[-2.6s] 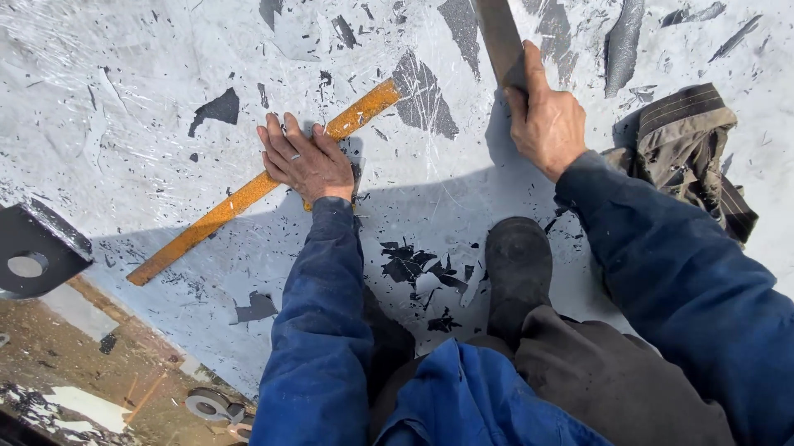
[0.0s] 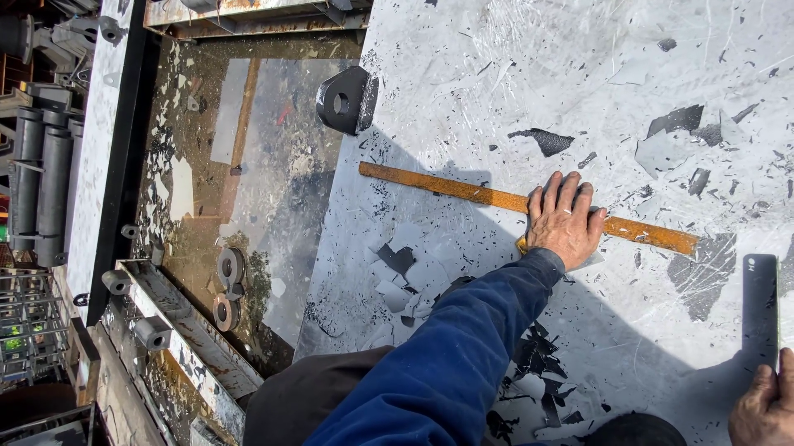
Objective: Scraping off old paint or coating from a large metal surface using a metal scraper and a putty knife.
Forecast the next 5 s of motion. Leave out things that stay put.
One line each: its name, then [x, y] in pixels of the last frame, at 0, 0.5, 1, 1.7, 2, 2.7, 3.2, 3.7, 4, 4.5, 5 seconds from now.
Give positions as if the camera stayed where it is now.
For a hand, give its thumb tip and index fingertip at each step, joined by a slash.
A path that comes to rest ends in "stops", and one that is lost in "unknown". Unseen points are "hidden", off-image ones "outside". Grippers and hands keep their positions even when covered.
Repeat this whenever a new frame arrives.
flat steel scraper blade: hidden hidden [750, 306] [738, 323] [754, 335] [742, 308] [743, 303] [765, 295] outside [733, 277] [746, 295]
left hand: [601, 216]/[588, 188] [602, 215]/[589, 187] [605, 216]/[591, 187] [609, 217]/[597, 192] [608, 211]/[598, 185] [689, 319]/[699, 283] [714, 359]/[734, 328] [710, 359]/[736, 328] [708, 358]/[732, 326] [700, 356]/[725, 329] [715, 352]/[738, 324]

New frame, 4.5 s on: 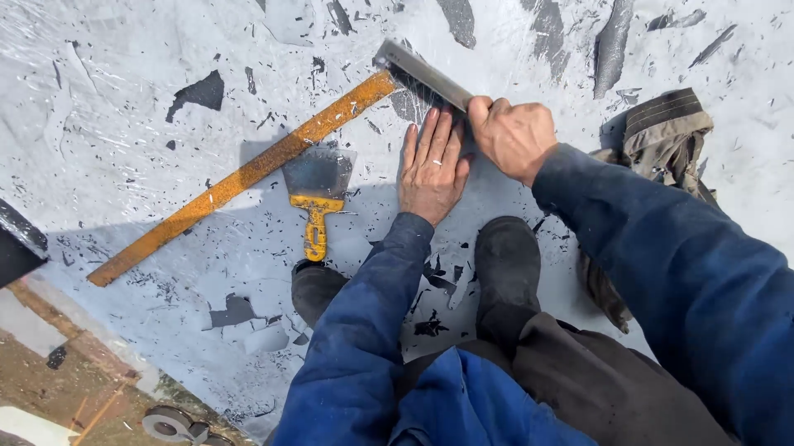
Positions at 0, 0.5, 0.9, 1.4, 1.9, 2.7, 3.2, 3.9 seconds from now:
flat steel scraper blade: [431, 78] [451, 82] [445, 34] [443, 87] [458, 65] outside [455, 52] [443, 72]
left hand: [465, 160]/[459, 125] [467, 150]/[460, 116] [466, 147]/[457, 113] [466, 154]/[459, 121] [469, 143]/[461, 109] [467, 151]/[460, 118] [468, 157]/[461, 124] [466, 158]/[460, 125]
right hand: [497, 108]/[501, 99] [516, 92]/[522, 82] [507, 85]/[515, 72] [512, 90]/[519, 80] [523, 67]/[527, 50] [532, 46]/[541, 42] [531, 63]/[540, 59] [512, 82]/[518, 70]

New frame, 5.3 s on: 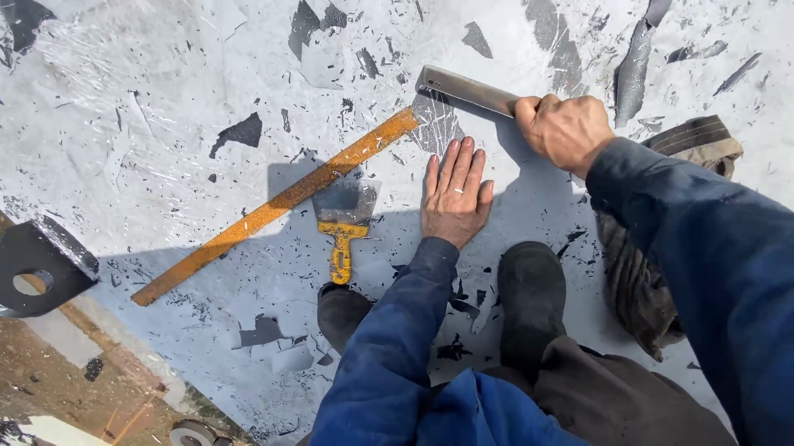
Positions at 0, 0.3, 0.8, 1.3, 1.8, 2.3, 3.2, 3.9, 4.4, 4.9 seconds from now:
flat steel scraper blade: [474, 92] [519, 28] [532, 55] [490, 14] outside [503, 60] [504, 31] [518, 30] [582, 32] [521, 51]
right hand: [541, 88]/[551, 80] [534, 81]/[547, 77] [533, 91]/[544, 85] [530, 77]/[542, 66] [550, 59]/[564, 55] [535, 94]/[565, 93] [532, 56]/[563, 57] [552, 64]/[584, 55] [557, 69]/[586, 65] [549, 89]/[573, 85]

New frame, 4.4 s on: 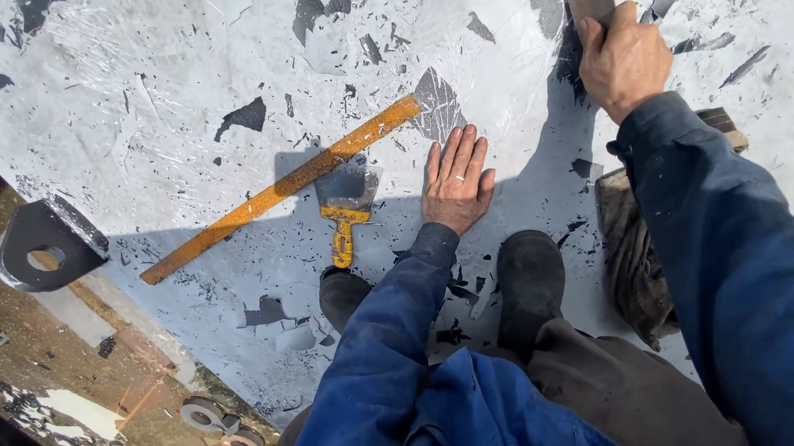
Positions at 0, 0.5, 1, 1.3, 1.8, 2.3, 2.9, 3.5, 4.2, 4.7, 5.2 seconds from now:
flat steel scraper blade: [591, 12] [528, 32] [507, 36] [521, 28] [562, 25] [524, 36] [552, 27] [483, 47] [525, 33] [548, 21] [485, 40]
right hand: [564, 51]/[594, 47] [555, 72]/[580, 67] [539, 65]/[567, 71] [542, 67]/[567, 71] [535, 66]/[562, 65] [540, 72]/[564, 76] [528, 69]/[554, 66] [516, 84]/[538, 83] [521, 76]/[546, 76] [525, 62]/[544, 65] [519, 69]/[541, 70]

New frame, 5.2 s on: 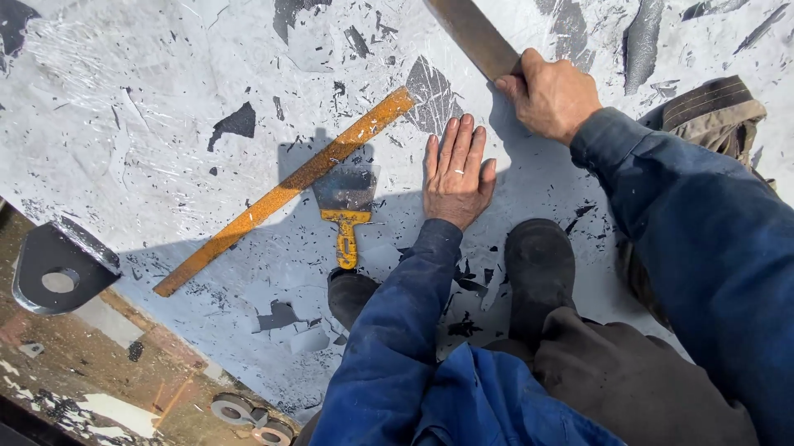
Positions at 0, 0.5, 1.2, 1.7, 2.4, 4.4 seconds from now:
flat steel scraper blade: [476, 37] [469, 63] [498, 6] outside hidden [521, 59]
left hand: [489, 166]/[479, 134] [487, 166]/[479, 133] [492, 164]/[481, 132] [489, 161]/[481, 129] [487, 168]/[477, 134] [480, 185]/[471, 148]
right hand: [513, 66]/[536, 65] [514, 86]/[536, 77] [515, 39]/[541, 24] [519, 17]/outside [534, 33]/[560, 14] [534, 116]/[561, 114]

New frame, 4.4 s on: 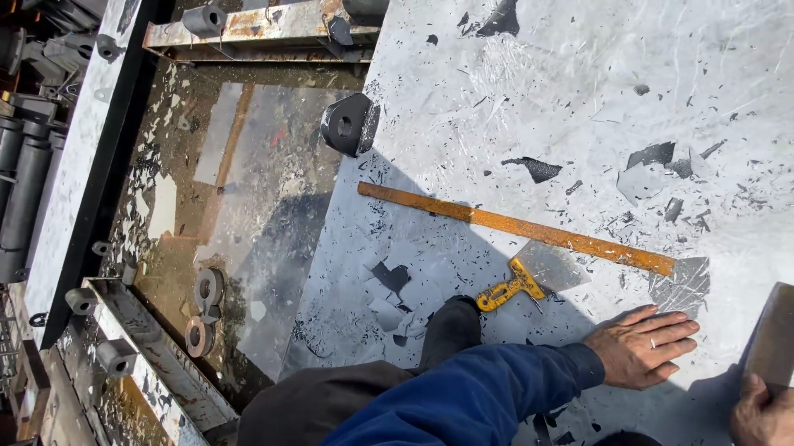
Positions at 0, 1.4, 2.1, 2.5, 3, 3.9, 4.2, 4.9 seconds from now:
flat steel scraper blade: [774, 337] [689, 337] [784, 340] [785, 324] [752, 310] outside outside outside
long rusty orange metal bar: [514, 227] [506, 224] [457, 198] [492, 179] stops
left hand: [673, 372]/[693, 343] [523, 244]/[532, 220] [505, 189]/[506, 169] [520, 231]/[523, 208] [512, 233]/[517, 211] [507, 239]/[518, 221] stops
right hand: [742, 383]/[767, 406] [687, 389]/[710, 407] [772, 389]/outside [742, 342]/[768, 362] [703, 329]/[728, 347] outside [773, 396]/[777, 399] outside

